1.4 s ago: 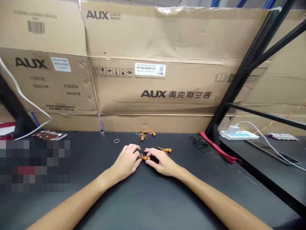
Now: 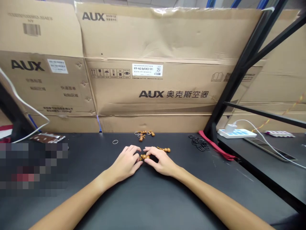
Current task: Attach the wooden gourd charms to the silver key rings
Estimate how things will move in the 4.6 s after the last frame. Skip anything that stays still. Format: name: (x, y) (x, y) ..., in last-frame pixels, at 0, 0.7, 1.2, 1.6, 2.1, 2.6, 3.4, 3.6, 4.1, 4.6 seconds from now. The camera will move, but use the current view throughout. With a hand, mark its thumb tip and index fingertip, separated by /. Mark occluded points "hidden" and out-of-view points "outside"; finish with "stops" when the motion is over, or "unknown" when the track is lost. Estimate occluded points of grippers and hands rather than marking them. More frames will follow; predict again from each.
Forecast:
wooden gourd charm: (144, 157) (145, 153) (142, 141) stops
wooden gourd charm: (165, 149) (165, 149) (165, 149) (165, 149) (165, 149) (165, 149) (151, 152) (147, 156) stops
silver key ring: (115, 142) (115, 142) (115, 142) (115, 142) (115, 142) (123, 146) (139, 153) (139, 156) stops
silver key ring: (140, 157) (140, 154) (137, 141) stops
left hand: (141, 160)/(139, 163) (141, 159)/(138, 161) (140, 160)/(140, 151) (140, 160)/(141, 151) (137, 155)/(133, 146) (137, 157)/(138, 151) (138, 157)/(139, 155) (138, 156)/(138, 159) (136, 156)/(136, 160) (138, 157)/(137, 160)
right hand: (147, 160)/(147, 160) (149, 156)/(148, 154) (145, 162)/(144, 151) (145, 163)/(144, 151) (145, 163)/(144, 151) (145, 163)/(144, 151) (155, 154)/(149, 153) (152, 157)/(145, 153) (150, 158)/(148, 158) (149, 159)/(147, 158)

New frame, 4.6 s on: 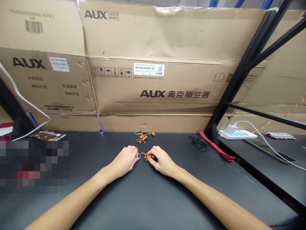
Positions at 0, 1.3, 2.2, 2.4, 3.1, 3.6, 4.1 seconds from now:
silver key ring: (139, 155) (143, 157) (143, 157) (144, 158) (145, 161) (143, 160) (142, 159)
left hand: (139, 156)/(137, 159) (143, 155)/(142, 162) (143, 156)/(142, 163) (143, 157)/(141, 163) (145, 162)/(141, 164) (142, 160)/(141, 162) (141, 159)/(141, 162)

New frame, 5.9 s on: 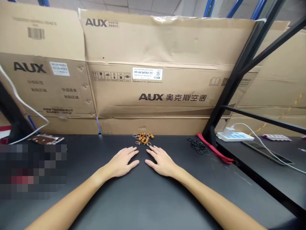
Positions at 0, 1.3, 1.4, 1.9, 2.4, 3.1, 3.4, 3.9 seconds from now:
wooden gourd charm: (146, 141) (146, 141) (146, 141) (146, 141) (146, 141) (155, 159) (154, 158) (147, 157)
silver key ring: (149, 144) (149, 144) (149, 144) (149, 144) (149, 144) (147, 160) (147, 158) (144, 158)
left hand: (139, 162)/(140, 152) (142, 173)/(145, 156) (142, 172)/(145, 156) (142, 168)/(144, 153) (141, 156)/(139, 143) (144, 161)/(146, 159) (144, 162)/(148, 162) (145, 163)/(143, 164)

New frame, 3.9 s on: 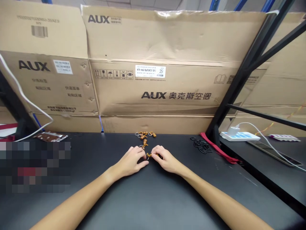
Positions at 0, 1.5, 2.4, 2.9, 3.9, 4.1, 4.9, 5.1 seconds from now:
wooden gourd charm: (150, 155) (150, 156) (149, 157) (149, 156) (155, 159) (152, 159) (153, 153) (155, 151)
left hand: (148, 162)/(145, 162) (148, 161)/(147, 164) (147, 161)/(145, 163) (147, 161)/(146, 163) (147, 160)/(147, 163) (147, 159)/(147, 162) (146, 159)/(146, 162) (144, 156)/(143, 160)
right hand: (152, 154)/(153, 159) (152, 154)/(155, 160) (151, 155)/(152, 162) (152, 153)/(152, 161) (155, 148)/(156, 156) (152, 155)/(154, 158) (154, 153)/(153, 154) (156, 151)/(155, 152)

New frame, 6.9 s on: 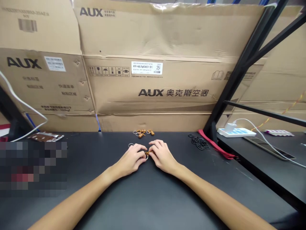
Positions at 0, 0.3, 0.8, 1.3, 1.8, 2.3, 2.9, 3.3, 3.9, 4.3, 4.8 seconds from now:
wooden gourd charm: (148, 154) (148, 154) (148, 153) (148, 155) (148, 154) (153, 151) (154, 144) (155, 142) (157, 142) (158, 142) (160, 142)
silver key ring: (145, 156) (144, 155) (145, 154) (145, 155) (144, 155) (139, 150) (135, 146) (133, 144) (130, 141) stops
wooden gourd charm with key ring: (140, 135) (140, 135) (140, 135) (140, 135) (140, 135) (140, 135) (140, 135) (140, 135) (152, 155) (151, 156) (148, 156)
left hand: (145, 158)/(145, 162) (145, 158)/(144, 161) (145, 156)/(145, 159) (145, 156)/(145, 160) (145, 158)/(145, 160) (141, 154)/(141, 157) (134, 147)/(136, 145) (139, 144)/(138, 135) (146, 161)/(151, 157) (145, 158)/(148, 159) (144, 157)/(144, 160)
right hand: (151, 153)/(149, 154) (150, 154)/(149, 155) (152, 151)/(151, 153) (150, 153)/(149, 155) (148, 155)/(147, 157) (154, 148)/(152, 149) (156, 147)/(152, 147) (156, 145)/(154, 145) (153, 148)/(151, 146) (151, 158)/(151, 157) (149, 155)/(149, 160)

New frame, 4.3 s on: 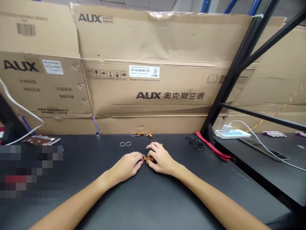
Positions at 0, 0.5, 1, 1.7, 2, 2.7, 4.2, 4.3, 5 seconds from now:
right hand: (149, 160)/(149, 160) (147, 158)/(147, 163) (147, 156)/(148, 162) (147, 153)/(148, 161) (148, 155)/(148, 159) (148, 159)/(146, 159) (146, 161)/(144, 162) stops

